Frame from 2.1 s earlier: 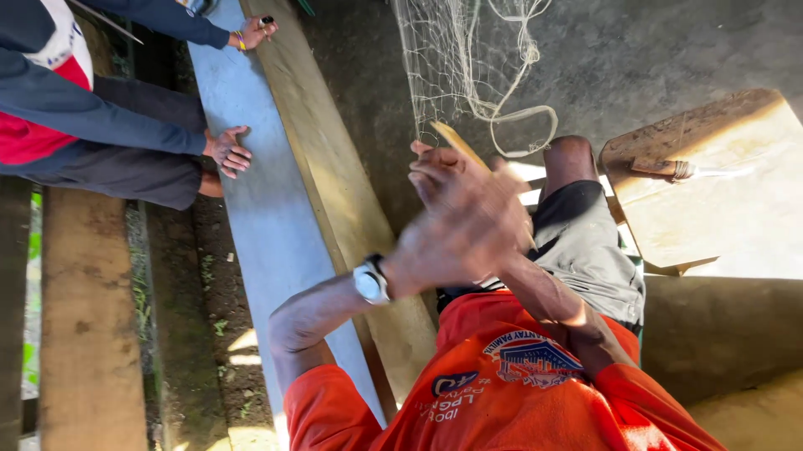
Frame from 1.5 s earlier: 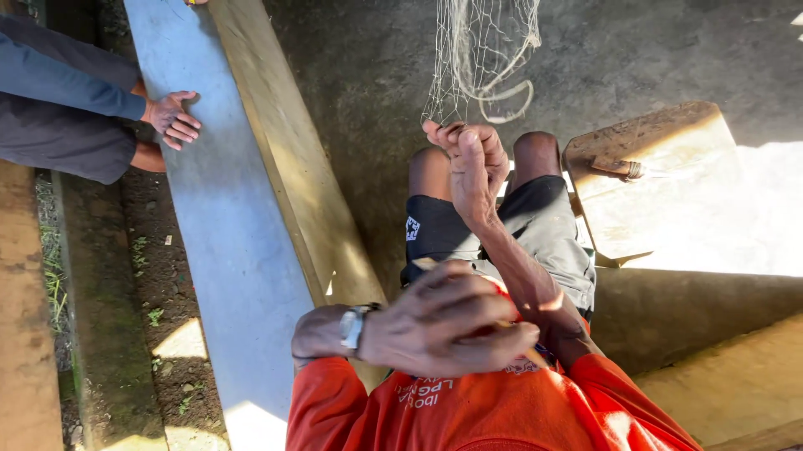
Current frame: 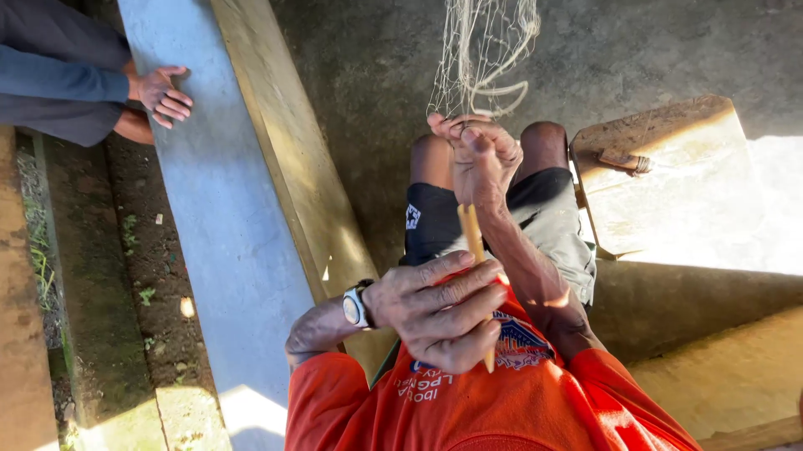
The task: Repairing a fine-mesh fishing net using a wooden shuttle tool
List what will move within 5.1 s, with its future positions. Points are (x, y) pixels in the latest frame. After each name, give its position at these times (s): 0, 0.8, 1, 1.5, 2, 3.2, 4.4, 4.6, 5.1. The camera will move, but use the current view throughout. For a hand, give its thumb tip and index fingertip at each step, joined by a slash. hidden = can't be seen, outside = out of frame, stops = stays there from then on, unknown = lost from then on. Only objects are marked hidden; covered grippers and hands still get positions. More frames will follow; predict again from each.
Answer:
wooden netting shuttle: (479, 286) (494, 327) (486, 342) (463, 383) (446, 367) (524, 400) (444, 149) (457, 170) (466, 319)
white fine-mesh fishing net: (482, 60) (493, 77) (500, 68) (486, 38) (456, 24) (548, 91) (547, 91) (518, 89) (521, 97)
left hand: (489, 335)/(498, 339) (500, 336)/(515, 331) (501, 344)/(516, 339) (474, 378)/(486, 370) (448, 363)/(462, 357) (510, 400)/(532, 388) (479, 169)/(489, 166) (488, 186)/(507, 187) (485, 341)/(496, 344)
right hand: (470, 131)/(459, 133) (486, 163)/(470, 159) (494, 177)/(484, 165) (444, 176)/(423, 164) (456, 90)/(423, 91) (513, 206)/(538, 173) (540, 175)/(536, 167) (508, 170)/(506, 169) (544, 160)/(534, 155)

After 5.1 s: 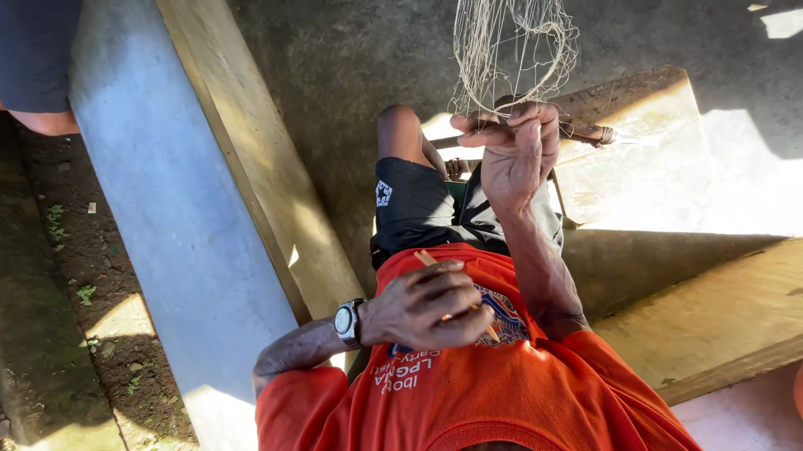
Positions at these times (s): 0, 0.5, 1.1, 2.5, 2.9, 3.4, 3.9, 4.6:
wooden netting shuttle: (458, 296) (426, 312) (368, 341) (604, 85) (627, 79) (622, 128) (661, 166) (662, 163)
white fine-mesh fishing net: (508, 56) (492, 17) outside outside outside outside outside outside
left hand: (479, 317)/(489, 319) (434, 305)/(451, 301) (382, 333)/(385, 320) (640, 99)/(645, 100) (666, 102)/(670, 101) (660, 148)/(670, 144) (717, 194)/(726, 187) (724, 53)/outside
right hand: (532, 126)/(521, 121) (517, 83)/(496, 61) (496, 5)/(474, 39) (800, 138)/(766, 128) (743, 135)/(749, 110) outside outside outside

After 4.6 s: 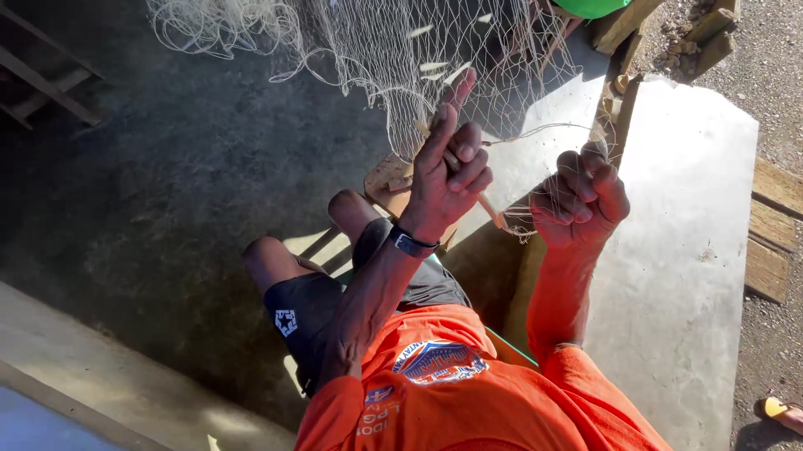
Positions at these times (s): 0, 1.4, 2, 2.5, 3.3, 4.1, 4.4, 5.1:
wooden netting shuttle: (464, 178) (358, 193) (283, 206) (236, 244) (224, 227) (218, 253) (235, 232) (260, 234)
white fine-mesh fishing net: (433, 69) (405, 88) (352, 128) (286, 142) (247, 110) (270, 110) (285, 95) (316, 113)
left hand: (449, 114)/(471, 74) (362, 157)/(366, 159) (280, 166)/(289, 170) (232, 200)/(251, 199) (231, 191)/(241, 192) (201, 214)/(212, 208) (230, 190)/(241, 188) (261, 187)/(270, 182)
right hand: (601, 171)/(594, 169) (513, 137)/(506, 134) (418, 170)/(417, 169) (381, 211)/(374, 214) (315, 164)/(305, 173) (356, 190)/(346, 188) (361, 177)/(353, 175) (410, 160)/(394, 197)

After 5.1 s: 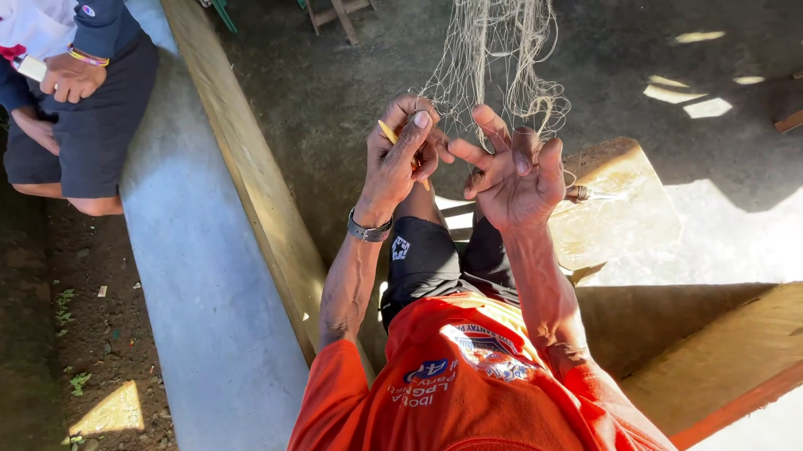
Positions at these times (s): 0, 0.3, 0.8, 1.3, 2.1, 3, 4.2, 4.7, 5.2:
wooden netting shuttle: (404, 153) (399, 157) (397, 164) (393, 164) (392, 159) (415, 157) (449, 260) (445, 270) (519, 283)
white fine-mesh fishing net: (496, 69) (486, 67) (482, 69) (475, 58) (479, 53) (506, 63) (538, 87) (535, 94) (546, 97)
left hand: (423, 115)/(432, 115) (418, 120)/(425, 119) (398, 125)/(408, 125) (401, 128)/(411, 127) (397, 124)/(404, 128) (459, 142)/(435, 128) (490, 240)/(492, 239) (482, 247)/(485, 244) (556, 265)/(565, 253)
right hand: (559, 145)/(525, 173) (564, 145)/(524, 178) (559, 149)/(517, 185) (565, 127)/(517, 180) (571, 128)/(516, 178) (582, 151)/(527, 191) (578, 179)/(543, 172) (513, 197)/(545, 183) (505, 204)/(544, 188)

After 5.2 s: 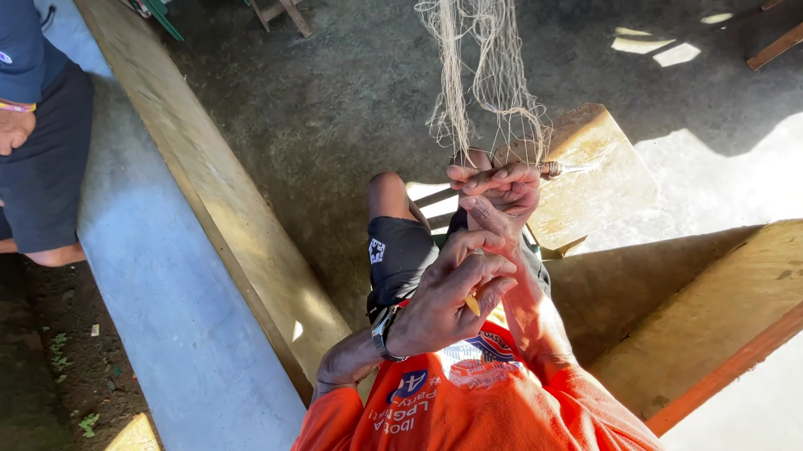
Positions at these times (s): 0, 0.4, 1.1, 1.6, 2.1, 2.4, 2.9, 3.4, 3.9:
wooden netting shuttle: (472, 302) (432, 214) (449, 151) (495, 267) (456, 306) (448, 309) (467, 296) (445, 287) (353, 190)
white fine-mesh fishing net: (487, 81) (495, 78) (467, 69) (457, 85) (467, 100) (482, 103) (501, 102) (500, 117) (486, 105)
left hand: (508, 277)/(516, 264) (450, 231)/(459, 183) (484, 167)/(498, 159) (509, 331)/(525, 303) (513, 341)/(536, 320) (517, 345)/(542, 325) (466, 303)/(473, 281) (449, 282)/(455, 259) (391, 175)/(401, 171)
right hand: (462, 203)/(500, 181) (457, 205)/(496, 187) (437, 217)/(468, 197) (436, 215)/(475, 184) (466, 214)/(482, 187) (496, 200)/(494, 183) (505, 174)/(505, 170) (520, 166)/(518, 163) (502, 172)/(499, 178)

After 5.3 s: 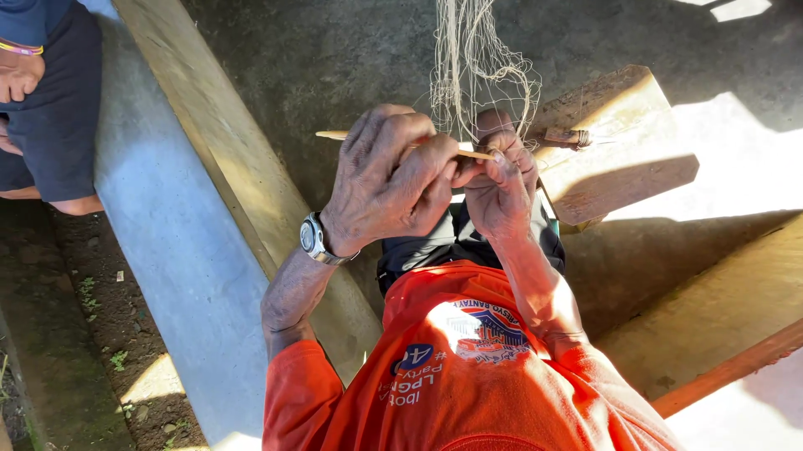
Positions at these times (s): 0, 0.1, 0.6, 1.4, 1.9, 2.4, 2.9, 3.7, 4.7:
wooden netting shuttle: (405, 145) (422, 150) (486, 313) hidden hidden hidden (501, 350) (429, 159) (472, 241)
white fine-mesh fishing net: (477, 69) (475, 70) (481, 69) (502, 65) (509, 82) (516, 95) (522, 84) (527, 81) (483, 73)
left hand: (444, 160)/(450, 145) (450, 175)/(479, 142) (453, 216)/(474, 217) (477, 281)/(489, 263) (483, 276)/(493, 256) (498, 288)/(510, 266) (533, 359)/(559, 304) (455, 151)/(477, 154) (424, 342)/(445, 316)
right hand: (489, 159)/(485, 156) (486, 163)/(481, 157) (488, 149)/(481, 143) (522, 137)/(501, 138) (540, 171)/(514, 165) (525, 189)/(525, 181) (529, 192)/(527, 177) (536, 171)/(514, 175) (487, 139)/(469, 147)

